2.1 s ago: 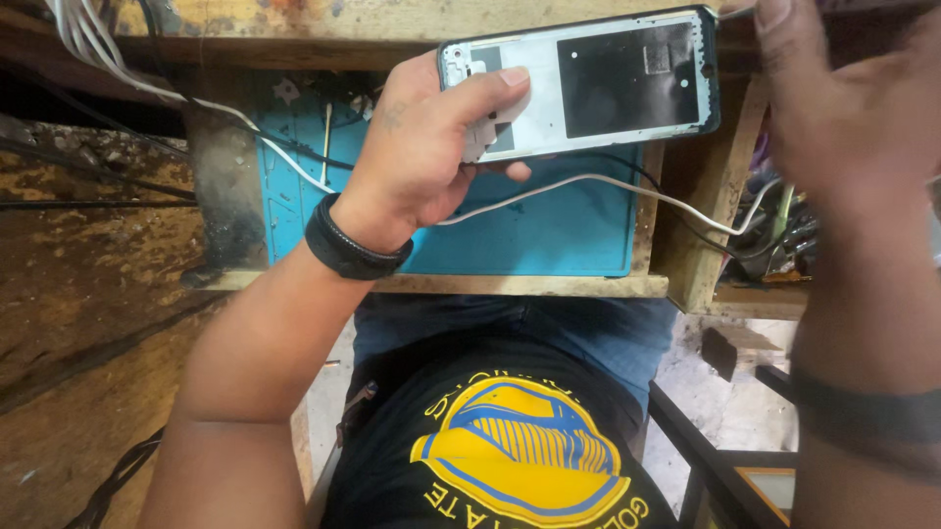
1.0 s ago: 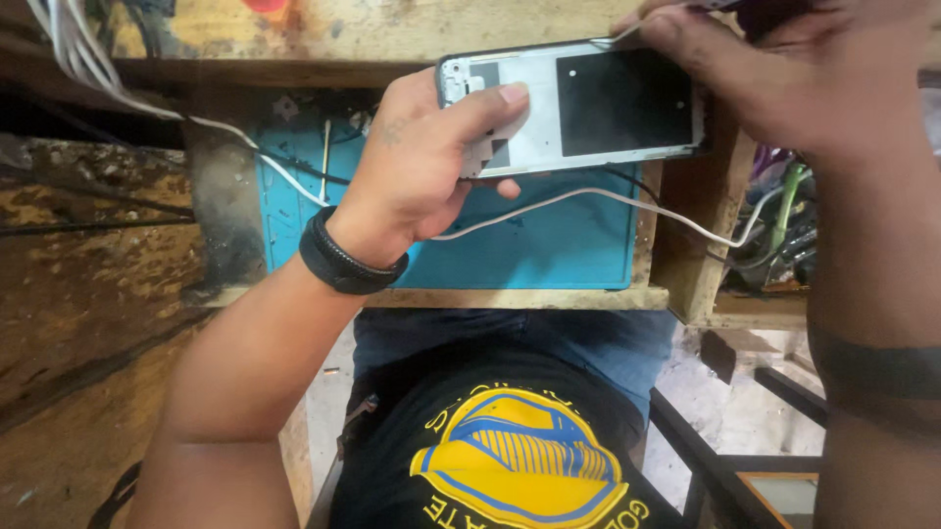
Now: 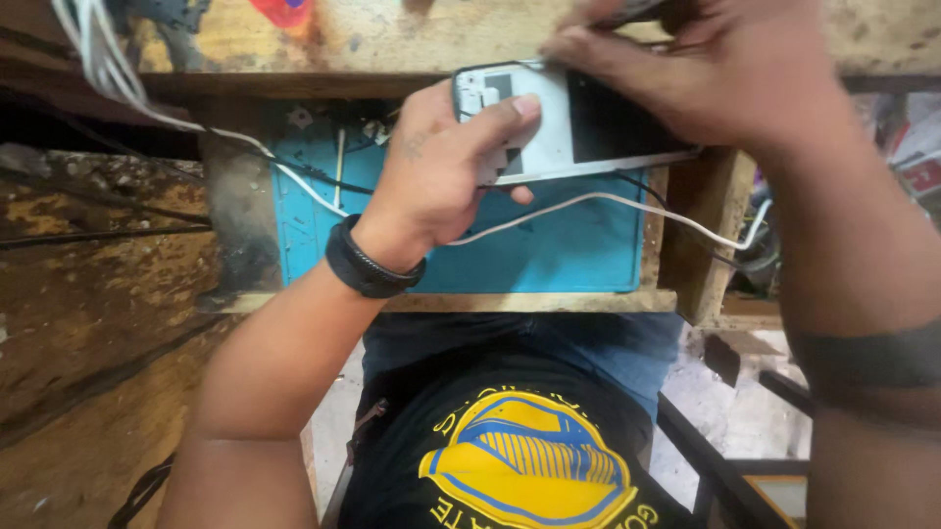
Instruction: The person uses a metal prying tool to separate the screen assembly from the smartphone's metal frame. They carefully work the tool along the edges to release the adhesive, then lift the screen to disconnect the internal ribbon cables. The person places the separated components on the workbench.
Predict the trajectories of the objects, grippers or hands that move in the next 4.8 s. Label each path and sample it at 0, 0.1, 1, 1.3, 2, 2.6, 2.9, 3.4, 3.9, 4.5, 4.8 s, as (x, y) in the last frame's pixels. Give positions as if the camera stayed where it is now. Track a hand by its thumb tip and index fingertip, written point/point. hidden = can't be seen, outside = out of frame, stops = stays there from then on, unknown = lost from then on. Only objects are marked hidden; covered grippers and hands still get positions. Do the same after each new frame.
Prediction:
smartphone frame with black rim: (578, 121) (584, 120) (593, 120) (637, 135) (755, 198) (921, 295) (915, 326) (901, 192) (760, 52) outside (722, 5)
curved metal tweezers: (625, 18) (626, 16) (720, 21) (912, 70) outside outside outside outside (926, 70) (818, 48) (808, 93)
left hand: (527, 103)/(536, 103) (527, 102)/(537, 101) (535, 107)/(546, 104) (565, 127)/(582, 135) (704, 249)/(713, 192) (858, 397)/(902, 290) (857, 371)/(840, 303) (903, 275)/(917, 80) (736, 116)/(697, 1) (649, 28)/outside (653, 31)/outside
right hand: (573, 52)/(578, 38) (574, 55)/(586, 37) (686, 55)/(683, 39) outside/(904, 59) (893, 187)/(882, 171) outside outside outside (877, 57)/(846, 43) (768, 20)/(758, 1) (763, 35)/outside

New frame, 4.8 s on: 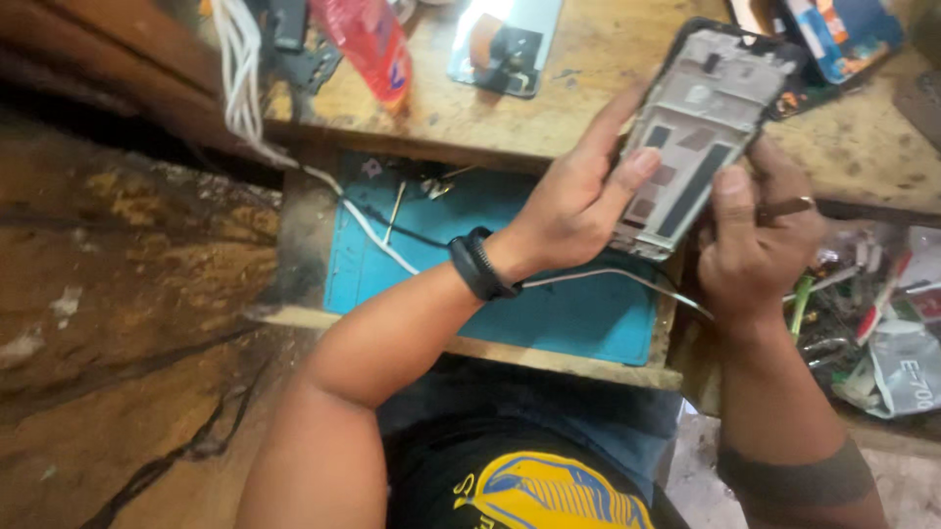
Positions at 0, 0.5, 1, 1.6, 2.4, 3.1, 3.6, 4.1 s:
smartphone frame with black rim: (703, 140) (663, 154) (650, 134) (666, 114) (641, 106) (633, 111) (621, 108) (623, 130)
curved metal tweezers: (772, 212) (759, 174) (768, 149) (781, 111) (854, 103) (814, 144) (796, 121) (812, 102)
left hand: (649, 153)/(644, 78) (646, 173)/(636, 112) unknown
right hand: (734, 165)/(734, 131) (717, 163)/(721, 132) (714, 128)/(708, 149) (728, 120)/(727, 115) (784, 121)/(805, 99) (776, 139)/(812, 119) (775, 133)/(808, 127) (788, 129)/(803, 122)

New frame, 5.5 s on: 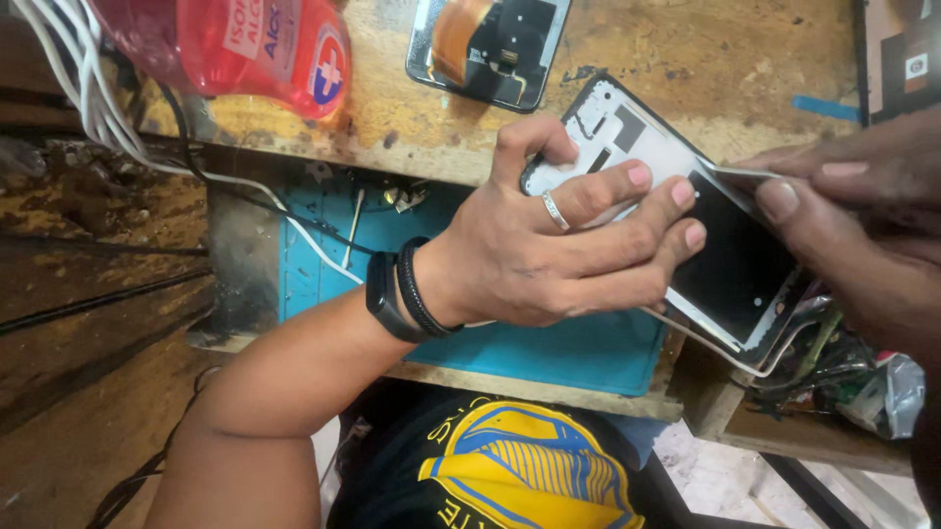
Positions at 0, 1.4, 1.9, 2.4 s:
smartphone frame with black rim: (670, 220) (682, 200) (699, 213) (695, 189)
curved metal tweezers: (816, 187) (880, 221) hidden hidden
left hand: (632, 256)/(669, 239) (625, 236)/(682, 218) (659, 273)/(700, 223) (662, 245)/(685, 200)
right hand: (757, 180)/(736, 169) (839, 228)/(820, 202) unknown

